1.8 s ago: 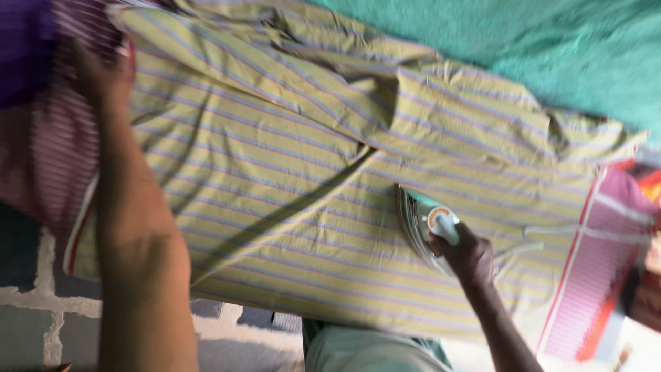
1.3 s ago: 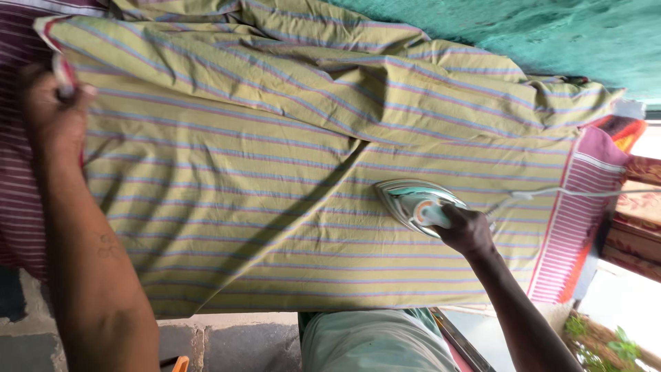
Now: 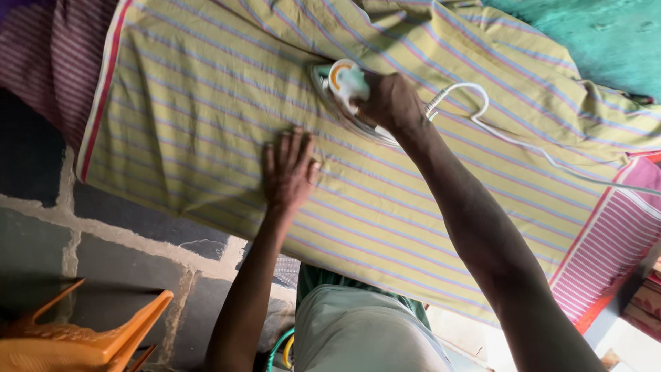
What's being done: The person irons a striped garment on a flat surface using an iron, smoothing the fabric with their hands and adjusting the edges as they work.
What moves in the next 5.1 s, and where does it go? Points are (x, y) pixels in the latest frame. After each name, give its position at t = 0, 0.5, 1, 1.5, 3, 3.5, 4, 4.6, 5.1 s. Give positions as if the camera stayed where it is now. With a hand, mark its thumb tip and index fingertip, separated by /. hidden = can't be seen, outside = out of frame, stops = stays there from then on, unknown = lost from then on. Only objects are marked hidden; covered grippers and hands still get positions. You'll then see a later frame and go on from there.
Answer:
white and teal electric iron: (356, 100) (389, 208) (239, 66) (238, 81) (234, 63) (244, 103) (207, 50) (206, 143) (159, 123)
yellow striped cloth: (356, 155) (356, 155) (356, 155) (356, 155) (356, 155) (356, 155) (356, 155) (328, 134) (312, 127)
left hand: (315, 163)/(307, 136) (205, 116)/(175, 96) (202, 115)/(177, 96) (197, 118)/(176, 99) (180, 16)/outside (167, 9)/outside (163, 47)/(143, 26) (111, 161)/(107, 160) (112, 166)/(106, 172)
right hand: (356, 104)/(365, 85) (386, 217)/(402, 204) (235, 63)/(246, 53) (235, 81)/(233, 64) (231, 59)/(244, 46) (246, 108)/(258, 97) (203, 46)/(211, 31) (200, 143)/(216, 132) (152, 119)/(162, 106)

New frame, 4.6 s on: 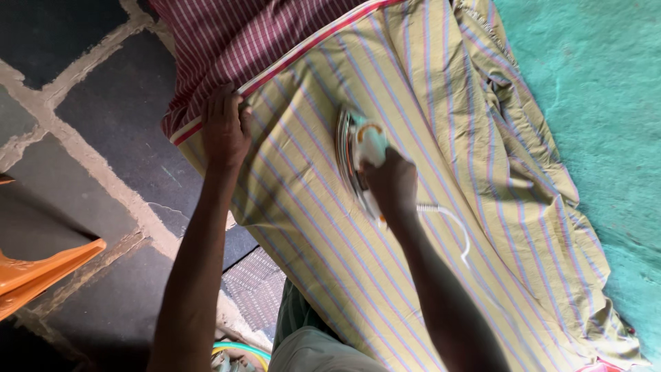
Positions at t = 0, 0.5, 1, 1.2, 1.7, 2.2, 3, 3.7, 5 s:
white and teal electric iron: (364, 160) (334, 111) (323, 100) (309, 72) (370, 106) (364, 113) (296, 115) (346, 239) (443, 366)
yellow striped cloth: (418, 196) (413, 186) (410, 181) (402, 180) (468, 269) stops
left hand: (245, 102)/(239, 96) (231, 99)/(220, 101) (221, 91)/(210, 97) (219, 91)/(207, 96) (304, 121)/(295, 89) (300, 101)/(286, 65) (214, 161)/(208, 137) (214, 160)/(186, 143) (250, 160)/(247, 131)
right hand: (362, 158)/(379, 157) (335, 104)/(349, 99) (328, 94)/(337, 88) (317, 71)/(324, 62) (371, 98)/(390, 95) (372, 111)/(381, 106) (297, 107)/(308, 97) (342, 244)/(356, 234) outside

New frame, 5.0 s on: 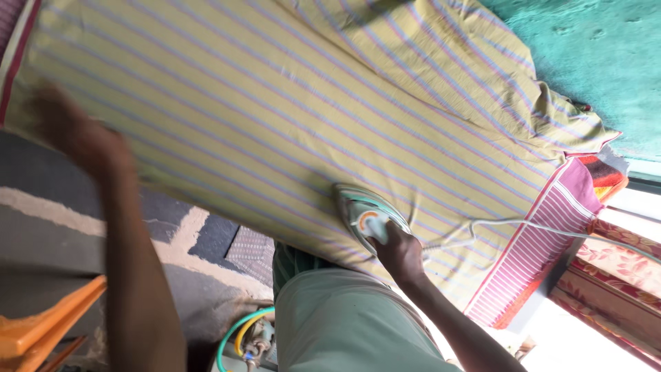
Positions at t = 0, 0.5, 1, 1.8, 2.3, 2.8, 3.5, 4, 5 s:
white and teal electric iron: (372, 220) (330, 64) (385, 203) (511, 251) (490, 260) (534, 254) (493, 292) (542, 274) (542, 274)
yellow striped cloth: (320, 129) (320, 129) (320, 129) (320, 129) (320, 129) (320, 129) (320, 129) (335, 97) (334, 95)
left hand: (89, 125)/(56, 95) (304, 152)/(289, 125) (299, 154)/(282, 124) (294, 158)/(277, 131) (334, 224)/(331, 198) (325, 225)/(323, 196) (323, 216)/(325, 181) (251, 134)/(232, 114) outside
right hand: (366, 232)/(381, 222) (343, 78)/(355, 73) (401, 231)/(407, 222) (549, 263)/(553, 264) (526, 282)/(534, 274) (564, 294)/(568, 293) (513, 314)/(515, 315) (487, 285)/(480, 291) (518, 267)/(513, 269)

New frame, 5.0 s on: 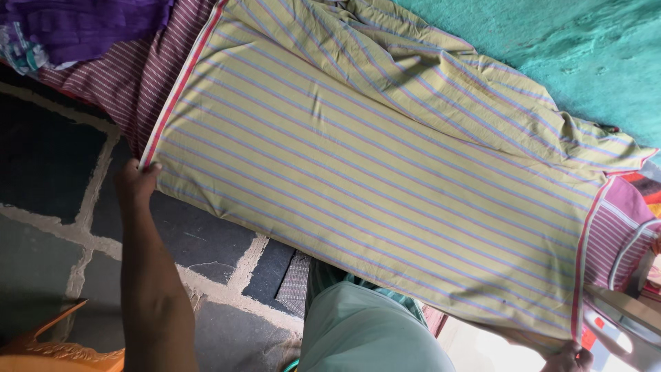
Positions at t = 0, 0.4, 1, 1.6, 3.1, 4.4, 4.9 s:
yellow striped cloth: (377, 165) (385, 169) (383, 191) (367, 220) (359, 242) (374, 158) (374, 158)
left hand: (156, 167)/(145, 165) (131, 155)/(132, 158) (97, 173)/(97, 173) (105, 210)/(103, 211) (91, 271)/(82, 269) (184, 248)/(173, 234) (260, 318)/(257, 304)
right hand: (586, 333)/(581, 335) (580, 362)/(580, 361) outside outside outside outside outside

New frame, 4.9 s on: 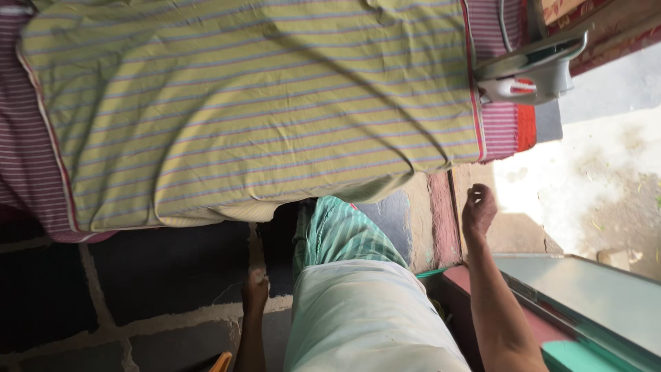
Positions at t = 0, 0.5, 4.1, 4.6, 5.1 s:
yellow striped cloth: (258, 103) (258, 103) (258, 103) (271, 85) (283, 66)
left hand: (266, 275)/(259, 268) (188, 196)/(188, 198) (248, 35)/(244, 17) unknown
right hand: (469, 189)/(473, 186) (409, 80)/(411, 75) (300, 42)/(308, 10) outside outside

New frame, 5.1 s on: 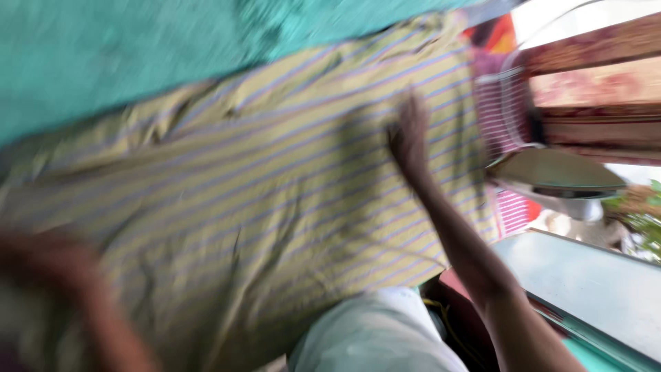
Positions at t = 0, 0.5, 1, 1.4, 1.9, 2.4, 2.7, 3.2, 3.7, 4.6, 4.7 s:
white and teal electric iron: (558, 181) (558, 181) (558, 181) (558, 181) (558, 181) (611, 196) (607, 232) (612, 265) (591, 240) (553, 232) (546, 227)
yellow striped cloth: (263, 196) (263, 196) (263, 196) (263, 196) (263, 196) (263, 196) (263, 196) (263, 196) (239, 156) (244, 171) (241, 169)
left hand: (55, 260)/(16, 257) outside (53, 262)/(12, 261) (215, 309)/(198, 297) (254, 328)/(226, 324) (287, 324)/(258, 315) (289, 331)/(265, 319) (469, 203)/(473, 195) (460, 180)/(463, 187) (461, 165)/(459, 160) (457, 153)/(453, 151)
right hand: (389, 124)/(401, 104) (361, 140)/(377, 112) (363, 314)/(342, 301) (326, 246)/(324, 221) (521, 212)/(544, 203) (547, 181)/(547, 174) (540, 202)/(544, 197) (546, 249)/(551, 248) (532, 252)/(539, 256) (504, 244)/(514, 244) (499, 242)/(510, 242)

